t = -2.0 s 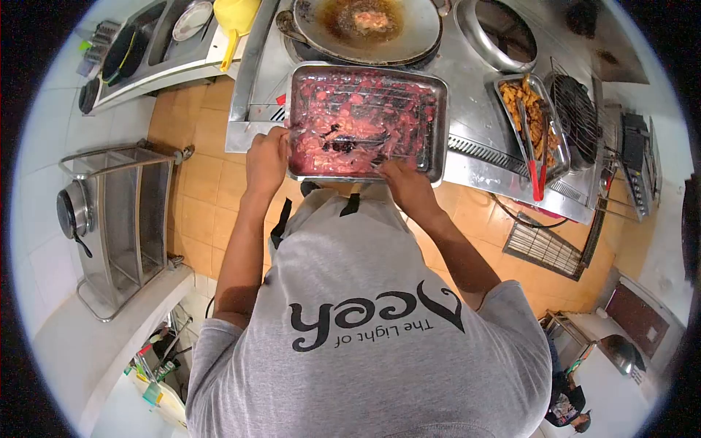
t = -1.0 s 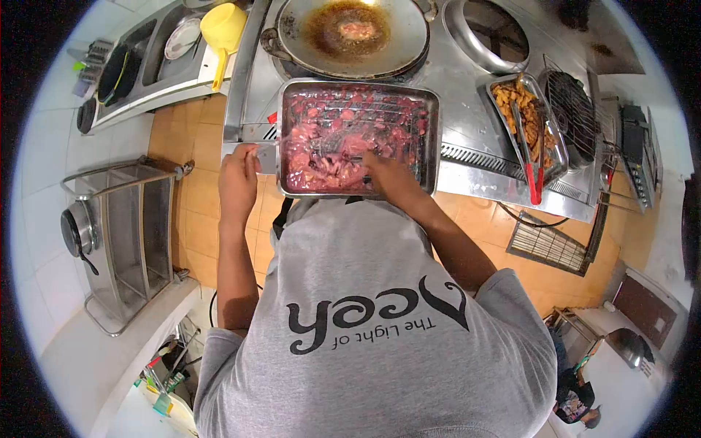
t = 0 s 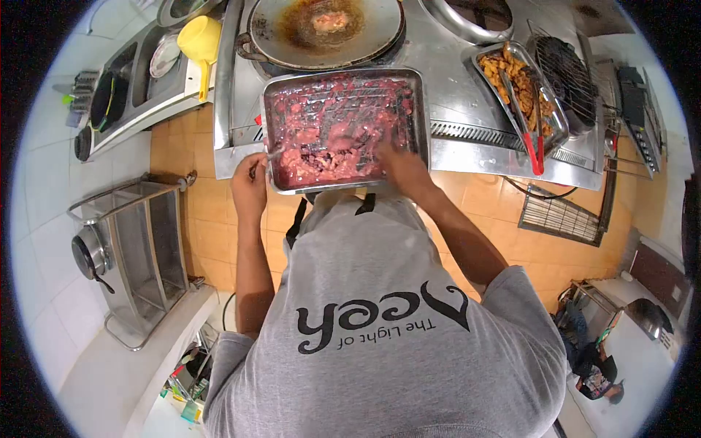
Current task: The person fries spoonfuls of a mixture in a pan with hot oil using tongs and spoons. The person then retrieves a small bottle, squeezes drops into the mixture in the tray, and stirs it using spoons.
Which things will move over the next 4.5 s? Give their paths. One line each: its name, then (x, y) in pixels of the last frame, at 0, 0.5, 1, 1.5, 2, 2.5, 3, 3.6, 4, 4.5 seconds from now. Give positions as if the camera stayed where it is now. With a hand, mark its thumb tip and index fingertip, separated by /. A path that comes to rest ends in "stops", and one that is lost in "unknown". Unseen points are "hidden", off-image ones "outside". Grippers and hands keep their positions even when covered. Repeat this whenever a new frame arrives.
metal spoon: (276, 154) (280, 159) (256, 134) (282, 132) (293, 123) (295, 116) (271, 126) (269, 149) stops
metal spoon: (363, 146) (360, 132) (324, 120) (370, 166) (384, 146) (362, 144) (373, 152) (334, 154) (340, 161) (336, 150)
left hand: (264, 160)/(264, 157) (263, 167)/(255, 164) (233, 152)/(228, 152) (271, 135)/(271, 127) (279, 122)/(282, 115) (281, 117)/(285, 111) (247, 122)/(253, 116) (249, 143)/(251, 139) (245, 140)/(247, 138) (244, 147)/(245, 143)
right hand: (386, 156)/(386, 150) (382, 141)/(382, 137) (342, 127)/(337, 121) (389, 173)/(384, 164) (395, 155)/(396, 151) (380, 161)/(378, 151) (391, 170)/(387, 160) (350, 168)/(351, 159) (361, 173)/(353, 165) (355, 151)/(354, 148)

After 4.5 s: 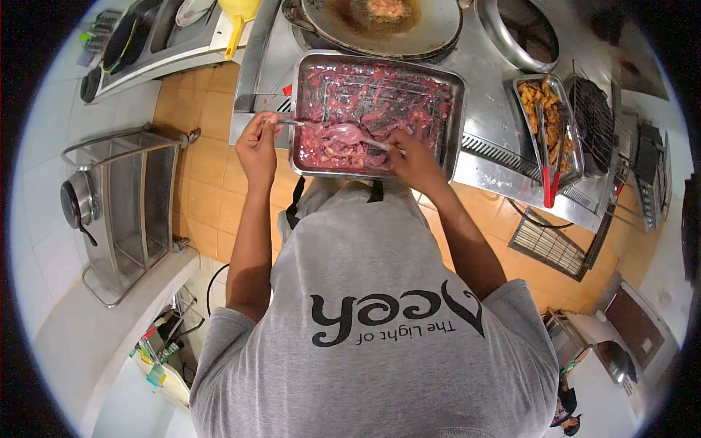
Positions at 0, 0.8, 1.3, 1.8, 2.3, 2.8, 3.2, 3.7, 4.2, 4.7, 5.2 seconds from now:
metal spoon: (296, 123) (291, 113) (289, 114) (293, 111) (289, 103) (295, 115) (296, 107) (309, 106) (303, 101) (306, 104) (308, 111)
metal spoon: (369, 141) (387, 146) (338, 145) (328, 132) (370, 157) (399, 129) (363, 136) (369, 122) (365, 136) (370, 131) (392, 163)
left hand: (272, 117)/(273, 113) (265, 108)/(267, 103) (264, 109)/(267, 104) (269, 100)/(271, 95) (271, 93)/(272, 89) (282, 103)/(284, 100) (271, 96)/(276, 93) (291, 95)/(294, 92) (280, 83)/(283, 81) (284, 93)/(287, 90) (289, 103)/(290, 97)
right hand: (389, 147)/(388, 143) (418, 164)/(410, 152) (356, 164)/(352, 154) (347, 157)/(339, 145) (396, 175)/(382, 162) (412, 154)/(420, 133) (374, 152)/(376, 142) (387, 140)/(381, 129) (386, 153)/(377, 140) (389, 152)/(389, 142) (414, 175)/(404, 164)

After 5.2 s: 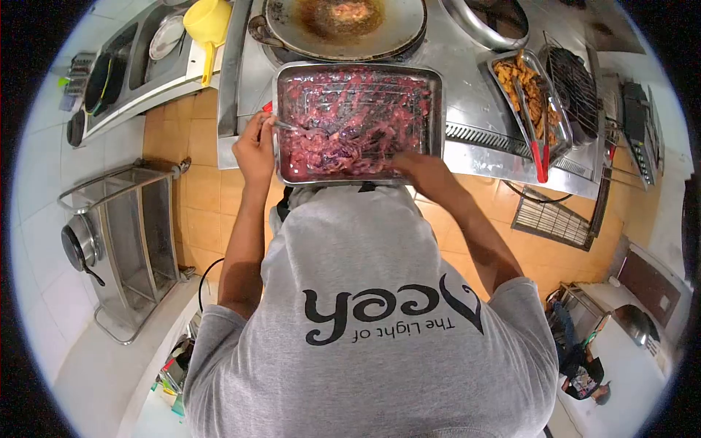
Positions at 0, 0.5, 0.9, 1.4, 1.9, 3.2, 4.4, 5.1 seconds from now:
metal spoon: (289, 126) (293, 128) (286, 120) (283, 128) (276, 113) (285, 136) (276, 115) (268, 103)
metal spoon: (379, 163) (357, 142) (394, 132) (348, 145) (373, 160) (359, 148) (347, 139) (334, 122)
left hand: (270, 120)/(270, 115) (274, 119)/(275, 115) (260, 113)/(262, 109) (265, 120)/(266, 116) (249, 111)/(251, 106) (266, 125)/(267, 121) (259, 108)/(259, 104) (250, 96)/(249, 92)
right hand: (402, 172)/(391, 163) (376, 151)/(373, 142) (410, 153)/(411, 141) (369, 156)/(368, 150) (395, 167)/(388, 160) (374, 154)/(374, 150) (371, 151)/(360, 139) (345, 141)/(345, 135)

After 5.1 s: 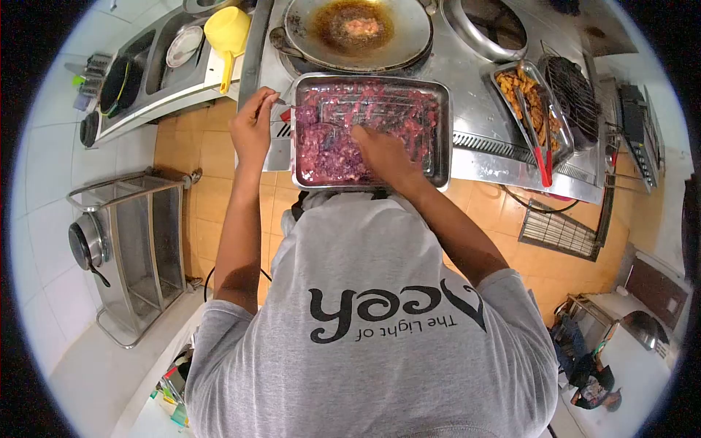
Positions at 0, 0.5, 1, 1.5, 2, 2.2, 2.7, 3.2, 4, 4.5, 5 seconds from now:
metal spoon: (289, 106) (292, 116) (297, 129) (300, 125) (292, 122) (298, 132) (297, 128) (316, 137) (288, 125) (287, 130) (291, 145)
metal spoon: (349, 127) (404, 153) (344, 176) (349, 138) (400, 173) (373, 160) (365, 153) (396, 185) (392, 163) (389, 169) (399, 184)
left hand: (272, 99)/(271, 95) (274, 109)/(274, 105) (280, 121)/(279, 119) (279, 116)/(279, 113) (270, 112)/(271, 108) (282, 120)/(282, 117) (272, 122)/(274, 119) (303, 124)/(307, 119) (264, 118)/(266, 114) (271, 125)/(270, 120) (280, 143)/(271, 130)
right hand: (360, 145)/(360, 140) (422, 159)/(410, 149) (365, 183)/(352, 176) (371, 156)/(359, 141) (415, 179)/(407, 167) (392, 173)/(387, 160) (382, 173)/(382, 166) (408, 202)/(413, 194) (411, 183)/(411, 167) (405, 195)/(405, 186) (535, 169)/(551, 164)

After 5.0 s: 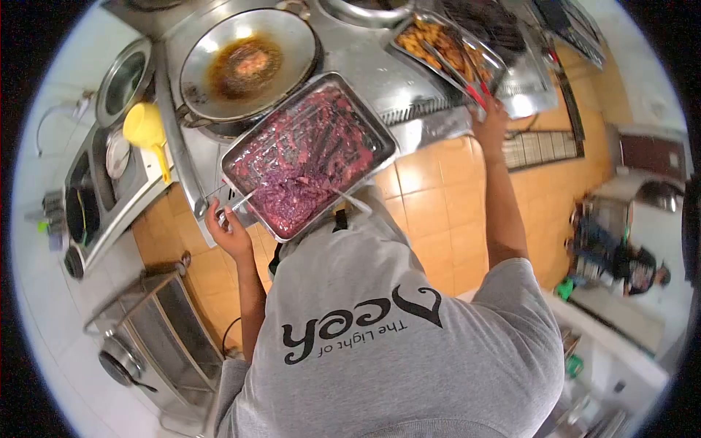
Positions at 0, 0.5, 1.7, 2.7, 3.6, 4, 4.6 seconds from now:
red-handled metal tongs: (458, 77) (477, 76) (287, 47) (279, 37) (499, 86) (485, 85) (482, 91)
small fritter: (250, 65) (250, 65) (236, 70) (246, 67) (270, 51) stops
left hand: (229, 208)/(215, 201) (221, 231)/(211, 237) (295, 317)/(296, 318) (288, 308)/(288, 309) (278, 270)/(274, 274) (253, 260)/(249, 260) (233, 215)/(232, 209)
right hand: (473, 108)/(486, 95) (501, 112)/(499, 99) (322, 37)/(323, 49) (318, 28)/(325, 39) (521, 124)/(521, 120) (502, 110)/(505, 97) (391, 126)/(400, 106)

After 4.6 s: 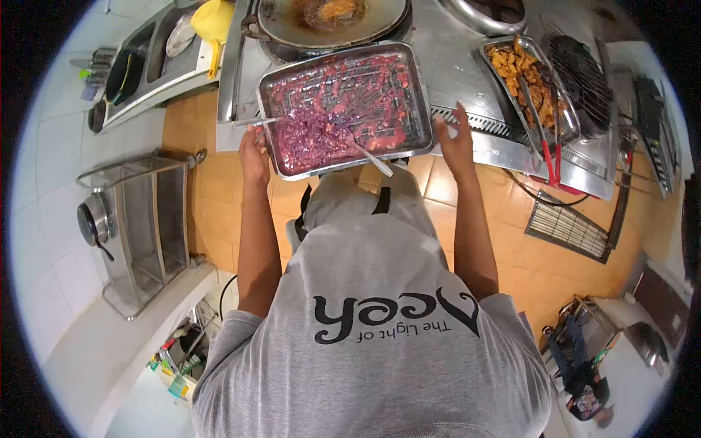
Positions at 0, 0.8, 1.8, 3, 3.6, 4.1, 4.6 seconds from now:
metal tray of pink-purple mixture: (345, 109) (326, 105) (287, 191) (202, 215) (201, 221) stops
metal spoon: (259, 122) (274, 171) (343, 257) (244, 268) (220, 279) (219, 291) (223, 319)
metal spoon: (370, 157) (372, 125) (302, 137) (212, 170) (191, 199) (195, 239) (217, 257)
left hand: (249, 130)/(252, 125) (276, 162)/(273, 156) (341, 269)/(333, 273) (243, 272)/(244, 269) (218, 290)/(219, 285) (220, 307)/(221, 302) (228, 337)/(228, 332)
right hand: (436, 120)/(457, 108) (377, 55)/(379, 43) (229, 139)/(218, 143) (150, 189)/(144, 194) (186, 188)/(180, 189) (189, 224)/(187, 226) (203, 242)/(202, 246)

